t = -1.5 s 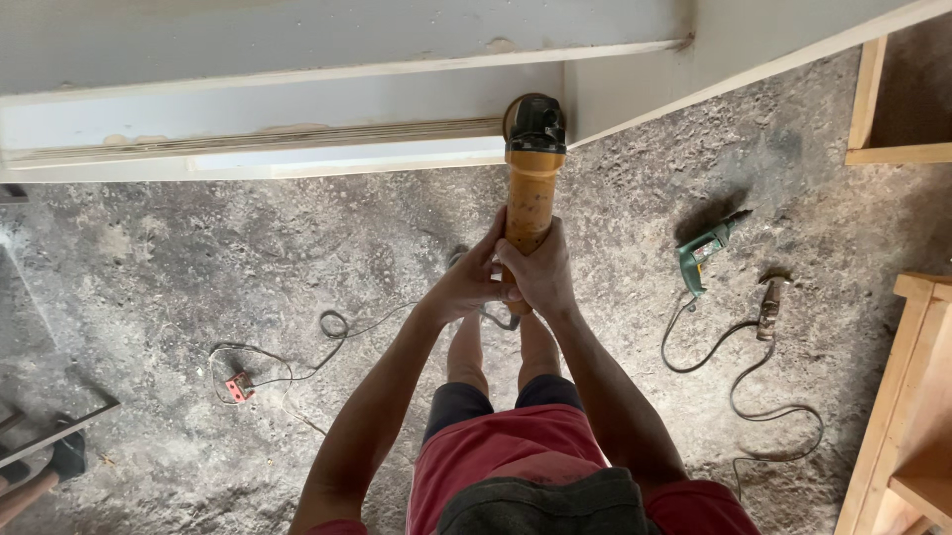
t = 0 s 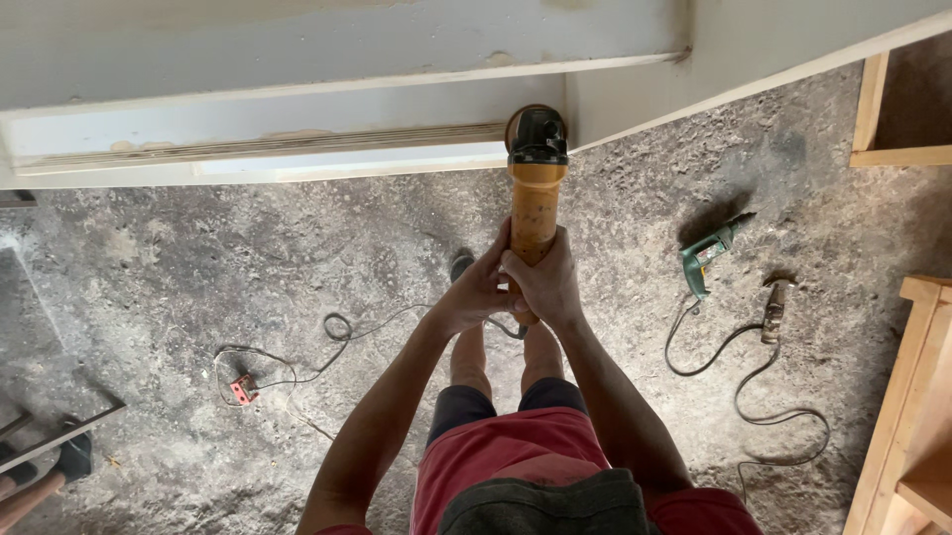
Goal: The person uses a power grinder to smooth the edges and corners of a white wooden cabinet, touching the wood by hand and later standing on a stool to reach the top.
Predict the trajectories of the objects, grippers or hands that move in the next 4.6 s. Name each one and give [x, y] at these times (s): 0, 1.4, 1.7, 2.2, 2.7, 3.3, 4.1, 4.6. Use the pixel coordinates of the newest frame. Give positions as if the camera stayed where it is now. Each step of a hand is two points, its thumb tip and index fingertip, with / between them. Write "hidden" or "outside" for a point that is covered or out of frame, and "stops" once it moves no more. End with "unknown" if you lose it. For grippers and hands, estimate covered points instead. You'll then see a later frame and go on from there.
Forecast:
yellow corded angle grinder: [534, 205] [533, 209] [491, 221] [543, 217] [525, 217] [536, 220] [484, 229] [456, 237]
left hand: [528, 302]/[507, 215] [524, 305]/[503, 221] [499, 312]/[472, 232] [533, 313]/[515, 229] [519, 318]/[499, 235] [529, 316]/[509, 229] [486, 326]/[465, 242] [461, 332]/[441, 253]
right hand: [508, 255]/[539, 230] [505, 256]/[534, 233] [473, 270]/[501, 244] [516, 264]/[546, 240] [500, 266]/[530, 241] [509, 269]/[543, 243] [467, 278]/[496, 251] [444, 288]/[473, 261]

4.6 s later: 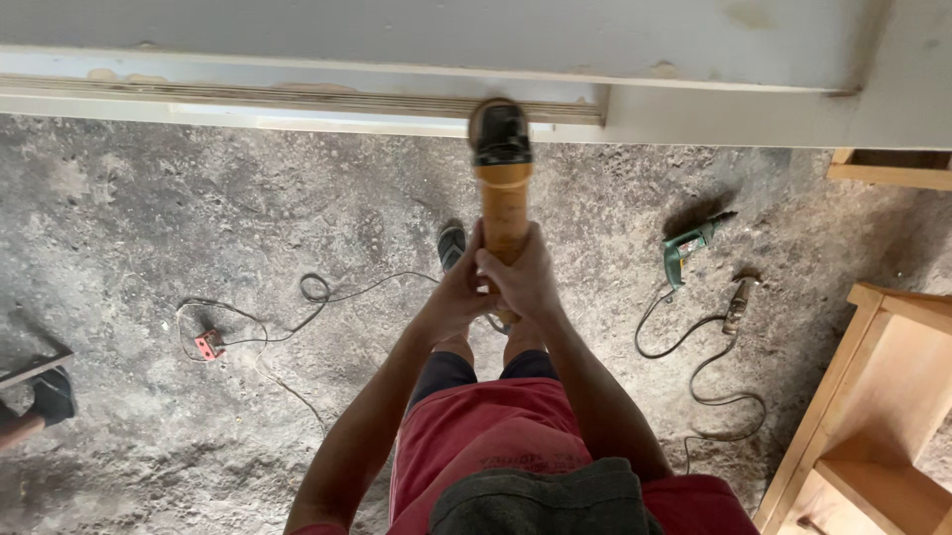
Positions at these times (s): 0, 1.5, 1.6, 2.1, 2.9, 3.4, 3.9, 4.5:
yellow corded angle grinder: [504, 202] [497, 198] [513, 200] [428, 197] [500, 208] [435, 192] [368, 190] [501, 197]
left hand: [510, 298]/[481, 218] [490, 291]/[474, 209] [499, 295]/[484, 211] [439, 291]/[409, 213] [490, 299]/[477, 216] [443, 289]/[413, 211] [386, 278]/[353, 204] [484, 284]/[474, 202]
right hand: [483, 253]/[510, 229] [472, 244]/[500, 222] [484, 243]/[512, 220] [414, 248]/[443, 222] [476, 249]/[506, 227] [420, 241]/[446, 218] [361, 241]/[392, 209] [472, 235]/[505, 214]

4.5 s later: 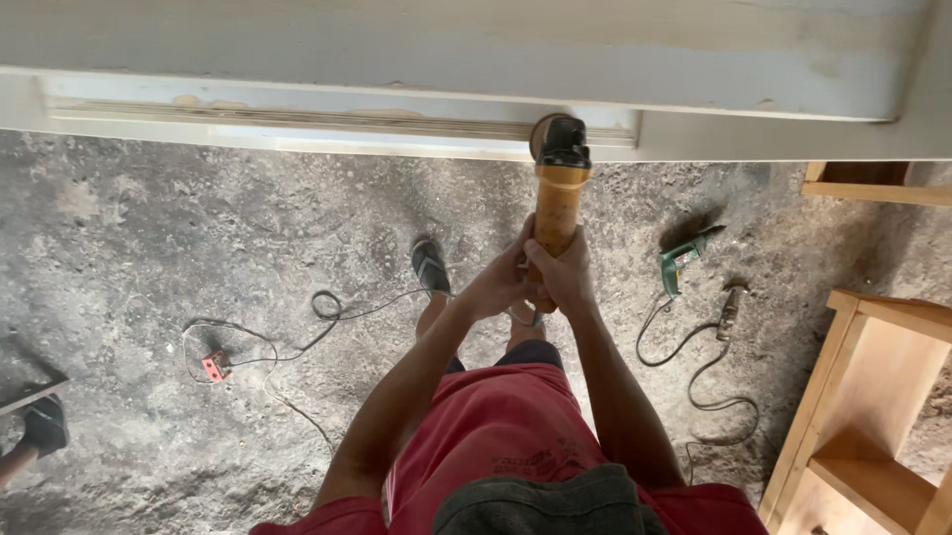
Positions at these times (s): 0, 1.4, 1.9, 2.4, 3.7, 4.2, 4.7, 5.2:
yellow corded angle grinder: [558, 205] [633, 320] [643, 360] [603, 345] [656, 419] [621, 380] [428, 332] [266, 491]
left hand: [547, 286]/[530, 211] [526, 365]/[539, 316] [254, 443]/[238, 445] [281, 402]/[263, 380] [312, 375]/[301, 351] [376, 363]/[363, 332] [453, 358]/[455, 322] [244, 496]/[256, 453]
right hand: [530, 242]/[555, 223] [611, 334]/[593, 332] [646, 355]/[640, 338] [606, 339]/[586, 326] [663, 422]/[646, 397] [609, 382]/[585, 374] [461, 397]/[461, 348] [579, 165]/[638, 114]

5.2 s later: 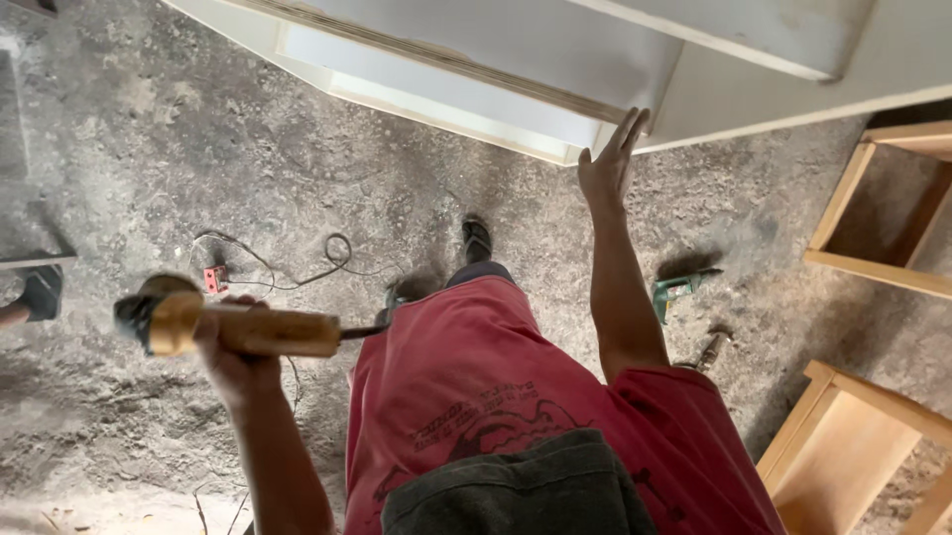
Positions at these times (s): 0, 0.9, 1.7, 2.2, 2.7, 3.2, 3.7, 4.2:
yellow corded angle grinder: [223, 327] [148, 525] [191, 480] [179, 435] [141, 414] [91, 292] [154, 279] [225, 223]
left hand: [204, 317]/[223, 294] outside/[118, 534] [147, 504]/[152, 482] [135, 446]/[143, 430] [93, 429]/[97, 408] [50, 293]/[68, 283] [128, 268]/[159, 259] [213, 211]/[249, 210]
right hand: [586, 145]/[646, 103] [584, 148]/[636, 103] [540, 129]/[579, 75] [412, 104]/[428, 50] [356, 93]/[342, 24] [379, 98]/[363, 32] [365, 89]/[356, 21] [362, 82]/[350, 22]

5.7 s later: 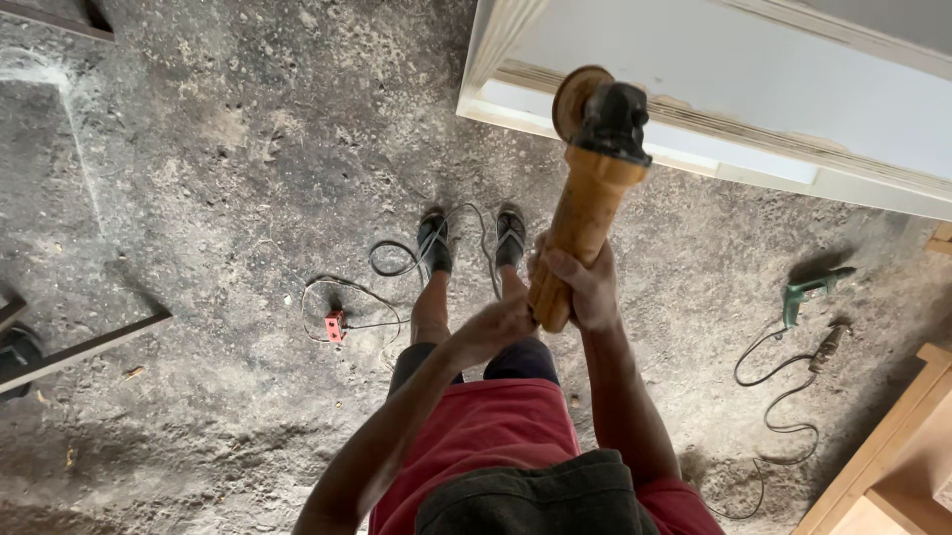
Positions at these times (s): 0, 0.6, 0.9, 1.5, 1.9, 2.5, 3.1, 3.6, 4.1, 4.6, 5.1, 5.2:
yellow corded angle grinder: [586, 208] [558, 177] [548, 173] [533, 170] [532, 163] [536, 167] [527, 167] [531, 159] [530, 157] [537, 161] [538, 168] [532, 168]
left hand: [538, 308]/[539, 302] [534, 299]/[544, 267] [533, 296]/[505, 195] [534, 277]/[503, 179] [533, 273]/[502, 179] [532, 272]/[507, 177] [528, 273]/[500, 182] [527, 261]/[503, 170] [531, 263]/[501, 172] [536, 262]/[509, 171] [533, 268]/[510, 179] [532, 269]/[506, 176]
right hand: [549, 258]/[545, 234] [516, 218]/[530, 204] [510, 217]/[524, 193] [502, 211]/[517, 185] [500, 210]/[513, 187] [503, 209]/[514, 186] [499, 212]/[510, 191] [500, 199]/[512, 178] [499, 200]/[513, 179] [507, 202]/[521, 180] [503, 206]/[517, 185] [502, 207]/[515, 186]

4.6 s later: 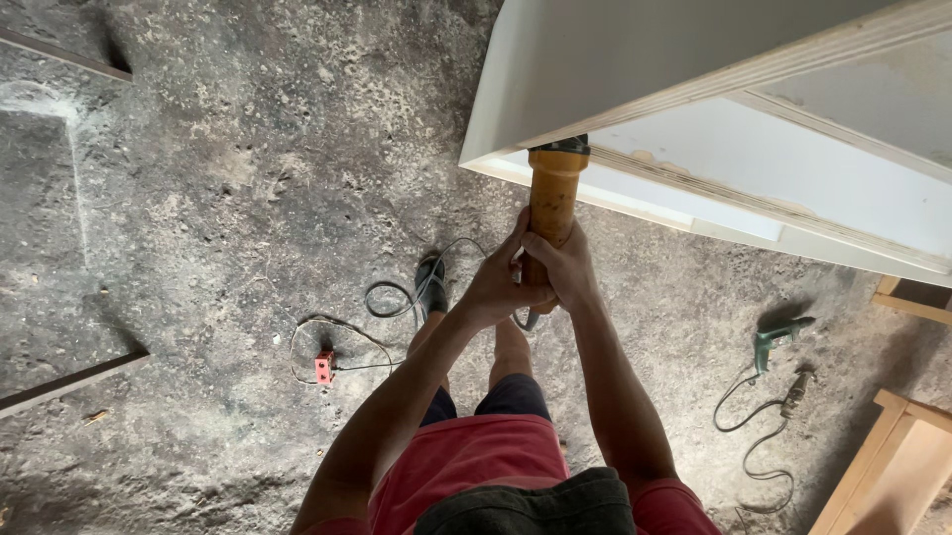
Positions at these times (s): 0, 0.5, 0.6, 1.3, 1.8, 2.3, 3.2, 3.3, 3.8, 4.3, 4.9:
yellow corded angle grinder: [553, 199] [554, 205] [549, 205] [566, 222] [551, 214] [550, 216] [540, 206] [552, 211] [557, 223] [592, 223] [543, 210]
left hand: [553, 292]/[524, 207] [549, 298]/[523, 214] [547, 298]/[520, 211] [554, 311]/[534, 225] [546, 303]/[525, 225] [547, 307]/[521, 222] [535, 301]/[509, 217] [542, 304]/[521, 221] [546, 312]/[529, 229] [575, 310]/[562, 231] [542, 306]/[515, 229]
right hand: [527, 236]/[537, 216] [524, 240]/[533, 220] [523, 241]/[531, 221] [537, 252]/[544, 236] [523, 245]/[532, 232] [522, 248]/[532, 234] [515, 243]/[526, 229] [524, 246]/[533, 233] [529, 253]/[537, 241] [562, 250]/[569, 239] [520, 250]/[530, 234]

